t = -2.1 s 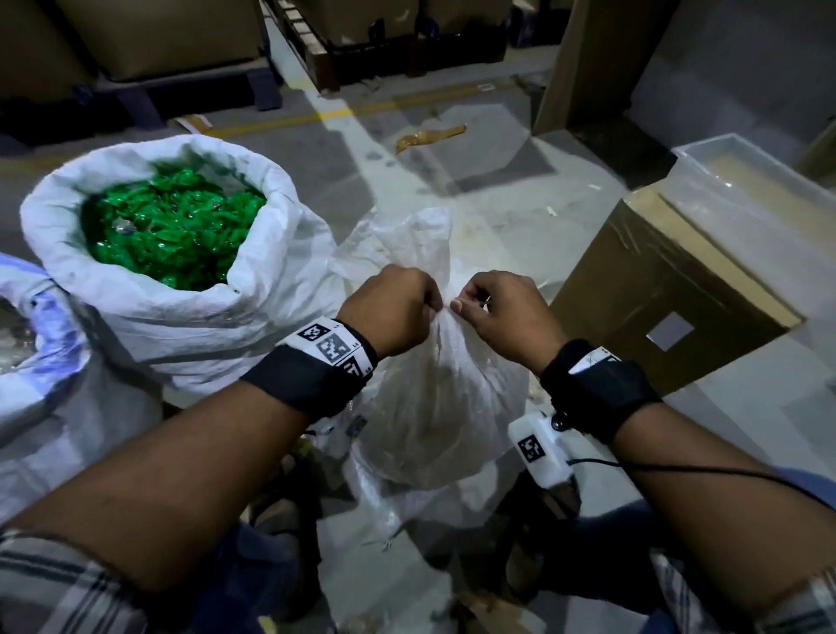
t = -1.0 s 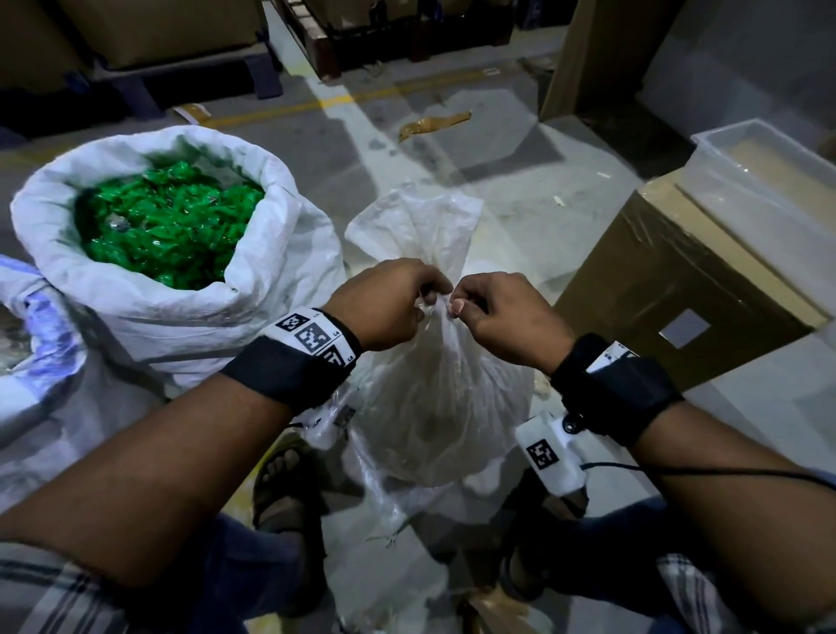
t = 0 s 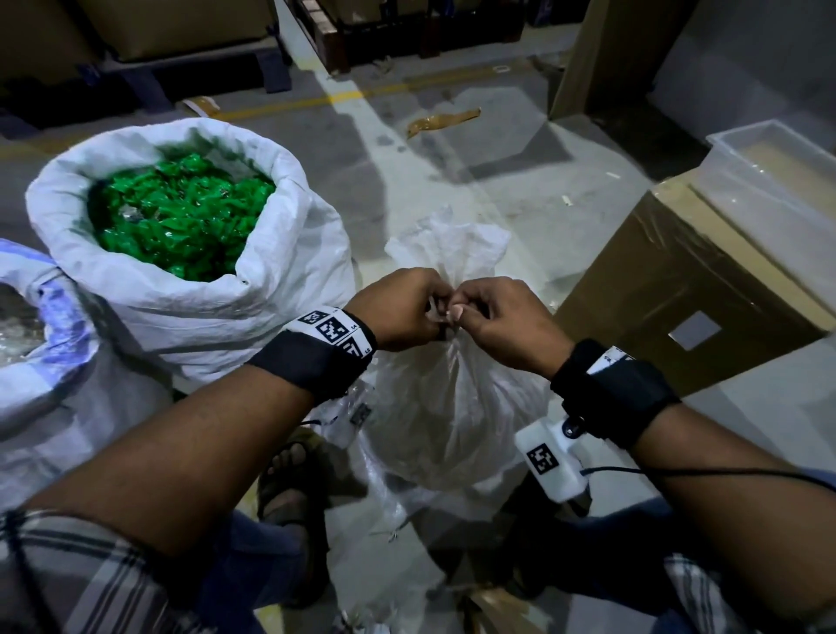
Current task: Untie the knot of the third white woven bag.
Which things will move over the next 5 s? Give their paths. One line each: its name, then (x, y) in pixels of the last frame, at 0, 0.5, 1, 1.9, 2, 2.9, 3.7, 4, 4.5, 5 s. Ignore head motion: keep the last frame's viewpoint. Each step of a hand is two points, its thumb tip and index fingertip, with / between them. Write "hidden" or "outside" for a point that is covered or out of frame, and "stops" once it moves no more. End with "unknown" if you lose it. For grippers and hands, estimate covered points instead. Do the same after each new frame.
thin white plastic rope: (445, 318) (468, 324) (459, 322) (442, 317) (437, 317) (457, 312) (459, 316) (459, 318) (460, 318) (452, 316)
left hand: (455, 332)/(450, 322) (458, 328)/(454, 322) (456, 328)/(451, 322) (435, 315)/(438, 302) (432, 317)/(437, 301) (445, 324)/(446, 321) (443, 331)/(448, 325) (444, 333)/(449, 324) (446, 333)/(450, 324) (440, 325)/(437, 324)
right hand: (459, 309)/(454, 323) (492, 311)/(489, 323) (463, 310)/(465, 329) (452, 322)/(439, 304) (446, 331)/(438, 302) (458, 309)/(456, 322) (455, 310)/(458, 320) (460, 311)/(459, 321) (462, 314)/(460, 322) (444, 329)/(447, 325)

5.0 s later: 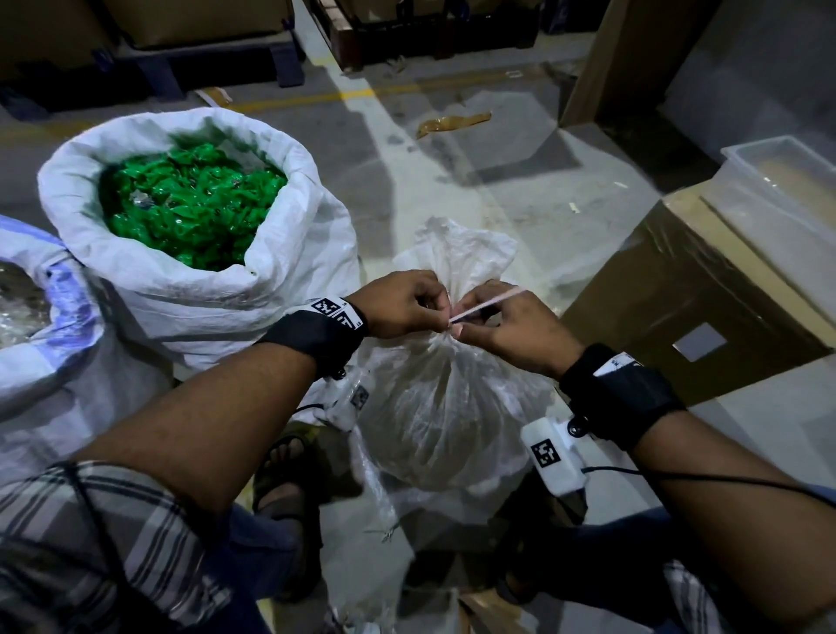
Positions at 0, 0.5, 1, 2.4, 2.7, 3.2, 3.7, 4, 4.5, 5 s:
left hand: (448, 325)/(445, 323) (445, 328)/(448, 325) (443, 321)/(449, 316) (452, 322)/(464, 313) stops
right hand: (451, 328)/(454, 324) (455, 328)/(457, 323) (457, 318)/(461, 317) (453, 309)/(476, 329) (455, 314)/(487, 325) (477, 309)/(497, 315) (485, 312)/(491, 317) (466, 307)/(482, 319) (485, 305)/(492, 313) (493, 305)/(500, 313)

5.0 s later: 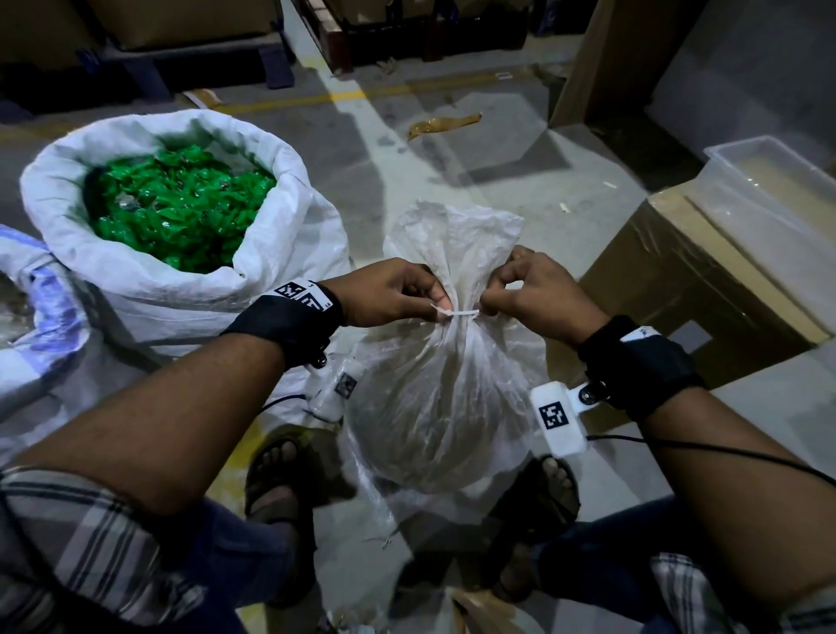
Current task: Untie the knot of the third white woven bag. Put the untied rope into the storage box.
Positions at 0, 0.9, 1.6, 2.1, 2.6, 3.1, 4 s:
small white woven bag: (440, 387) (435, 384) (458, 399) stops
thin white plastic rope: (457, 312) (447, 293) (538, 137) (668, 147) (759, 68) hidden hidden
left hand: (443, 316)/(450, 315) (471, 267)/(472, 278) (510, 102)/(536, 95) (637, 95)/(661, 101) (730, 52)/(740, 50) (806, 194)/(802, 163) (797, 225)/(786, 216)
right hand: (481, 305)/(489, 312) (452, 317)/(453, 308) (531, 248)/(515, 235) (639, 226)/(613, 225) outside outside outside/(821, 249)

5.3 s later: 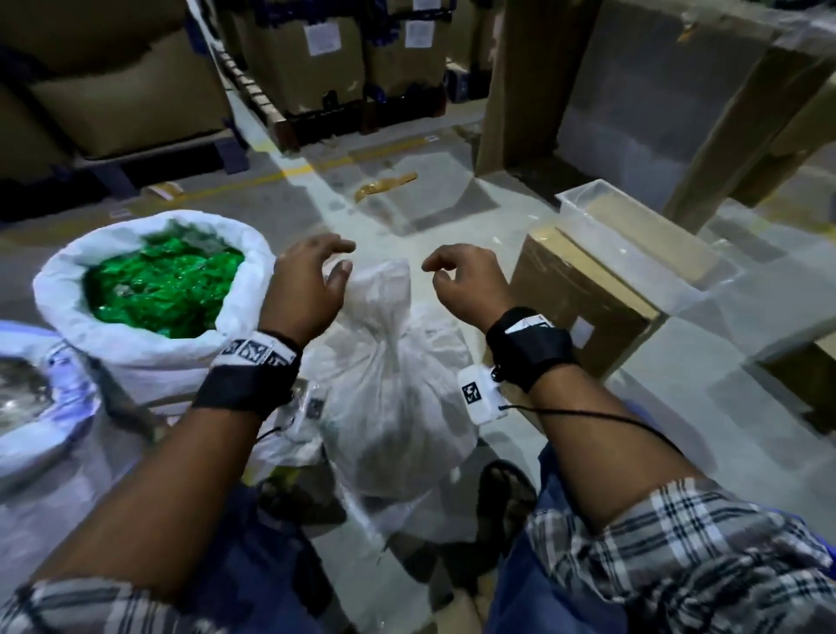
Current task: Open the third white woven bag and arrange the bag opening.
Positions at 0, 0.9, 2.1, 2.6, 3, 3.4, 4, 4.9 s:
small white woven bag: (389, 392) (391, 384) (397, 389) (396, 362) (382, 348) (387, 342) (387, 356) (383, 363)
left hand: (347, 264)/(355, 250) (341, 290)/(343, 313) (370, 313)/(373, 303) (327, 273)/(330, 268) (279, 262)/(294, 257) (273, 262)/(287, 254) (337, 269)/(351, 259) (304, 252)/(310, 248)
right hand: (444, 277)/(425, 271) (414, 296)/(412, 291) (423, 332)/(403, 293) (431, 284)/(447, 283) (472, 306)/(481, 298) (495, 246)/(507, 239) (416, 281)/(402, 250) (391, 302)/(409, 281)

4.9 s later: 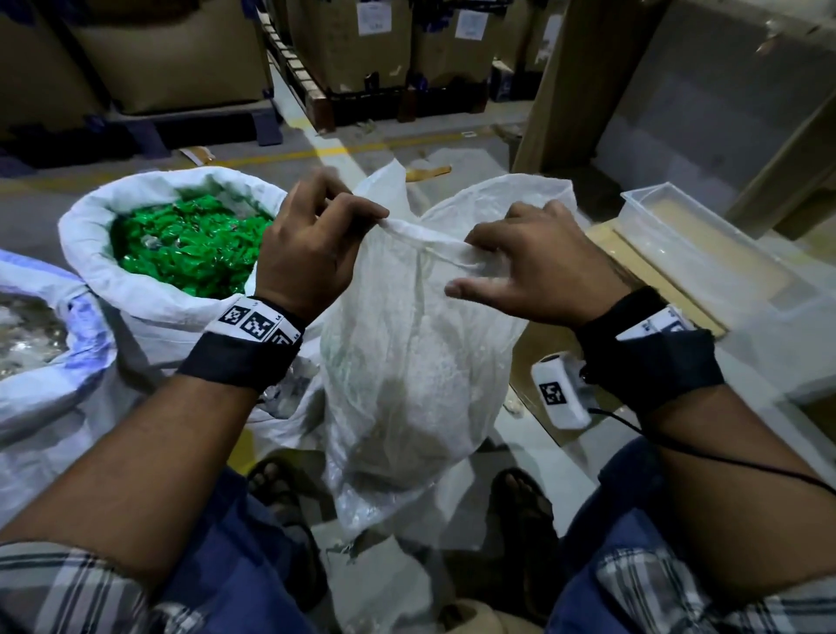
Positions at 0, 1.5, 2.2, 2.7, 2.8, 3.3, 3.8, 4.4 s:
small white woven bag: (415, 350) (408, 343) (420, 347) (430, 373) (430, 374) (407, 370) (402, 388) (397, 383)
left hand: (369, 211)/(373, 208) (344, 210)/(349, 204) (324, 216)/(340, 208) (369, 269)/(388, 265) (378, 278)/(386, 271) (345, 267)/(346, 246) (359, 291)/(387, 270) (341, 284)/(355, 274)
right hand: (456, 278)/(474, 259) (506, 293)/(502, 279) (537, 250)/(546, 247) (523, 299)/(516, 286) (530, 290)/(519, 282) (525, 268)/(518, 272) (517, 318)/(499, 313) (516, 314)/(514, 301)

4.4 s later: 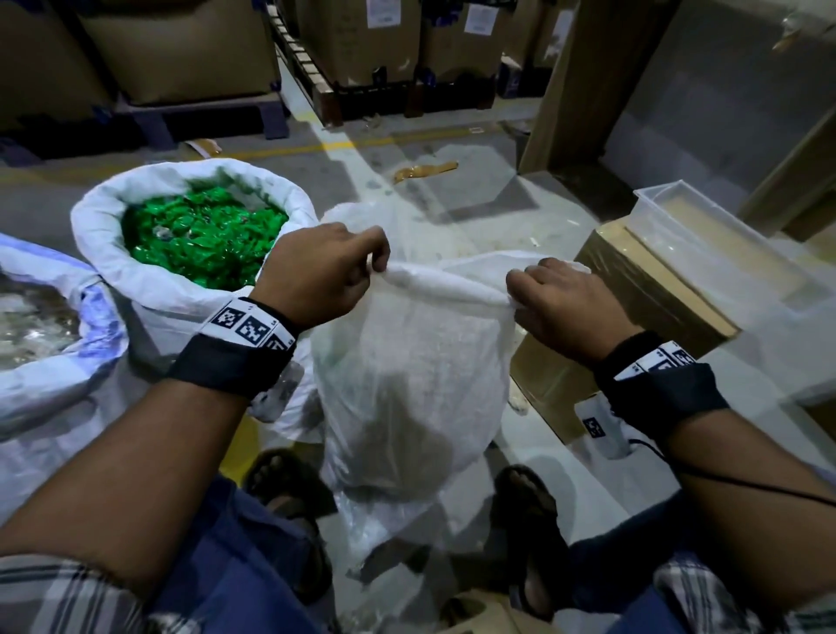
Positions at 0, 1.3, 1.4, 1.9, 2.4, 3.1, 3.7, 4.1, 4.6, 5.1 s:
small white woven bag: (410, 376) (408, 361) (408, 360) (426, 387) (435, 387) (429, 408) (434, 411) (435, 430) (440, 399) (421, 339)
left hand: (356, 277)/(370, 267) (317, 242)/(311, 234) (314, 240)/(308, 231) (360, 246)/(348, 255) (373, 234)/(381, 236) (356, 255)/(367, 281) (365, 264)/(353, 262) (406, 336)/(361, 345) (350, 275)/(355, 267) (339, 231)/(344, 247)
right hand: (529, 310)/(528, 297) (554, 294)/(581, 255) (555, 289)/(561, 253) (566, 304)/(556, 291) (439, 311)/(462, 216) (491, 266)/(481, 291) (479, 281)/(492, 302) (485, 294)/(484, 313) (384, 404)/(394, 342) (484, 350)/(466, 288)

